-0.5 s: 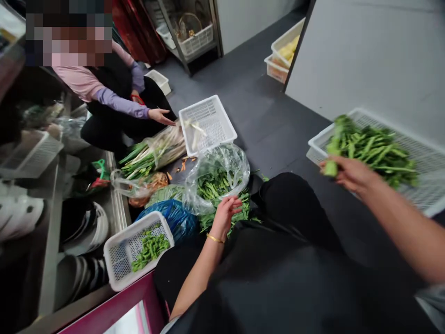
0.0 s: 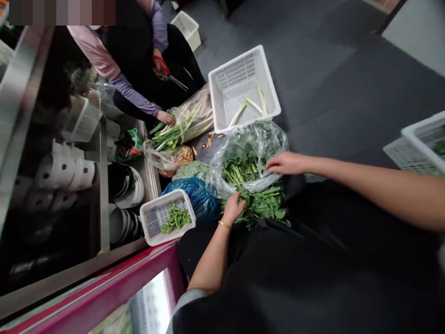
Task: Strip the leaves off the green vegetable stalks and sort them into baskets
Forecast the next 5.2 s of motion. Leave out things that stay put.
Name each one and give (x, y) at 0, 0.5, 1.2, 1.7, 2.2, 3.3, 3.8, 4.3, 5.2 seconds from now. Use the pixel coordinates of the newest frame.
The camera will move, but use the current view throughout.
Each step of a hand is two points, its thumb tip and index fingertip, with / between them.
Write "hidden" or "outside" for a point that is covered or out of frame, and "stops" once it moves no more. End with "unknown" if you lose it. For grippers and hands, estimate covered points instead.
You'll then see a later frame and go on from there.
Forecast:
bunch of leafy green stalks: hidden (246, 166) (244, 163) (240, 158) (238, 192) (191, 231) (169, 240) (165, 262) (128, 313)
left hand: (246, 202)/(244, 194) (245, 173)/(245, 171) unknown
right hand: (271, 168)/(270, 169) (254, 171)/(256, 167) (245, 167)/(248, 170) (240, 165)/(242, 170) (243, 213)/(246, 210) (236, 217)/(245, 204) (220, 286)/(233, 274) (239, 283)/(249, 275) (248, 284)/(233, 258)

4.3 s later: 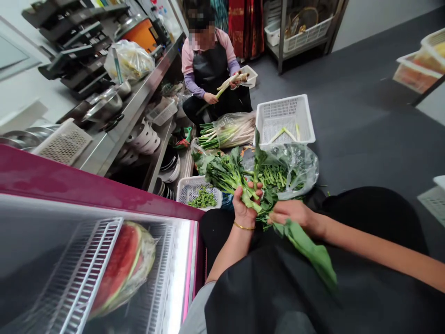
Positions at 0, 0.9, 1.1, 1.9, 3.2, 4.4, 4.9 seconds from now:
bunch of leafy green stalks: (232, 176) (223, 176) (238, 178) (229, 172) (246, 174) (245, 179) (236, 177)
left hand: (242, 186)/(248, 185) (248, 197)/(250, 188) (251, 196)/(257, 191) (242, 192)/(251, 185) (252, 203)/(267, 195) (251, 190)/(259, 194) (259, 199)/(260, 197)
right hand: (273, 214)/(279, 216) (286, 201)/(274, 192) (277, 173)/(268, 172) (285, 212)/(282, 208) (395, 159)/(383, 158) (260, 182)/(268, 185) (270, 183)/(281, 188)

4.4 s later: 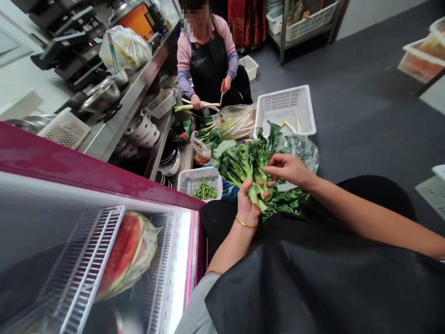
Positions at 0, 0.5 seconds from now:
bunch of leafy green stalks: (245, 167) (235, 165)
left hand: (251, 179)/(259, 183) (259, 187)/(260, 185)
right hand: (260, 170)/(268, 173) (270, 171)/(280, 176)

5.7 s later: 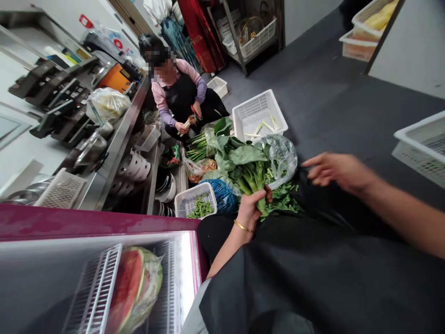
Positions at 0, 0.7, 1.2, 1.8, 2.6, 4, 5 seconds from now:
bunch of leafy green stalks: (245, 169) (221, 189) (222, 185) (202, 187) (205, 189) (208, 192) (218, 190)
left hand: (266, 193)/(268, 189) (241, 200)/(242, 198) (239, 203)/(241, 196) (235, 201)/(231, 195) (225, 204)/(230, 201) (231, 208)/(235, 202) (239, 208)/(236, 207)
right hand: (302, 161)/(298, 167) (235, 186)/(246, 190) (233, 180)/(237, 180) (228, 174)/(232, 182) (263, 209)/(271, 206) (227, 181)/(238, 184) (234, 184)/(241, 187)

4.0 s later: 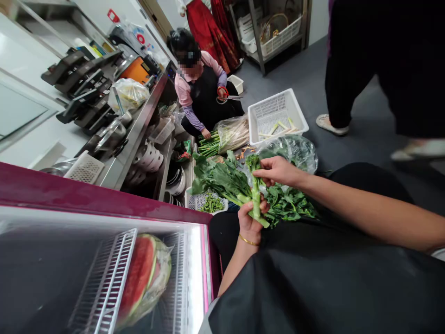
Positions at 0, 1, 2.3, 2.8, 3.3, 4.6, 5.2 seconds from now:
bunch of leafy green stalks: (229, 183) (238, 182) (272, 164) (238, 182) (226, 177) (232, 182) (230, 183)
left hand: (254, 201)/(257, 196) (261, 202)/(257, 202) (287, 189)/(288, 182) (261, 194)/(258, 190) (256, 189)/(250, 188) (261, 195)/(254, 189) (257, 195)/(253, 189)
right hand: (253, 171)/(263, 176) (258, 176)/(265, 181) (355, 148)/(344, 156) (267, 177)/(269, 178) (255, 193)/(262, 196) (263, 179)/(267, 187) (267, 197)/(272, 197)

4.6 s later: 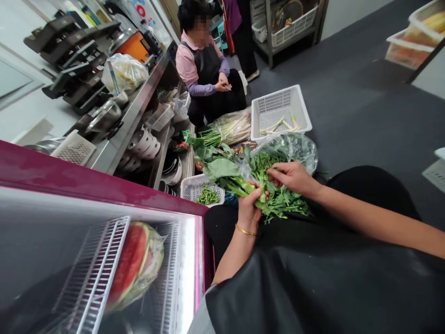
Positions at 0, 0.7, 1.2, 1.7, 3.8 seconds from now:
bunch of leafy green stalks: (233, 176) (231, 177) (225, 173) (220, 174) (259, 162)
left hand: (263, 191)/(255, 185) (258, 191)/(254, 184) (264, 191)/(257, 186) (251, 197)/(251, 189) (283, 192)/(278, 190)
right hand: (267, 175)/(268, 183) (269, 194)/(273, 195) (258, 174)/(266, 176) unknown

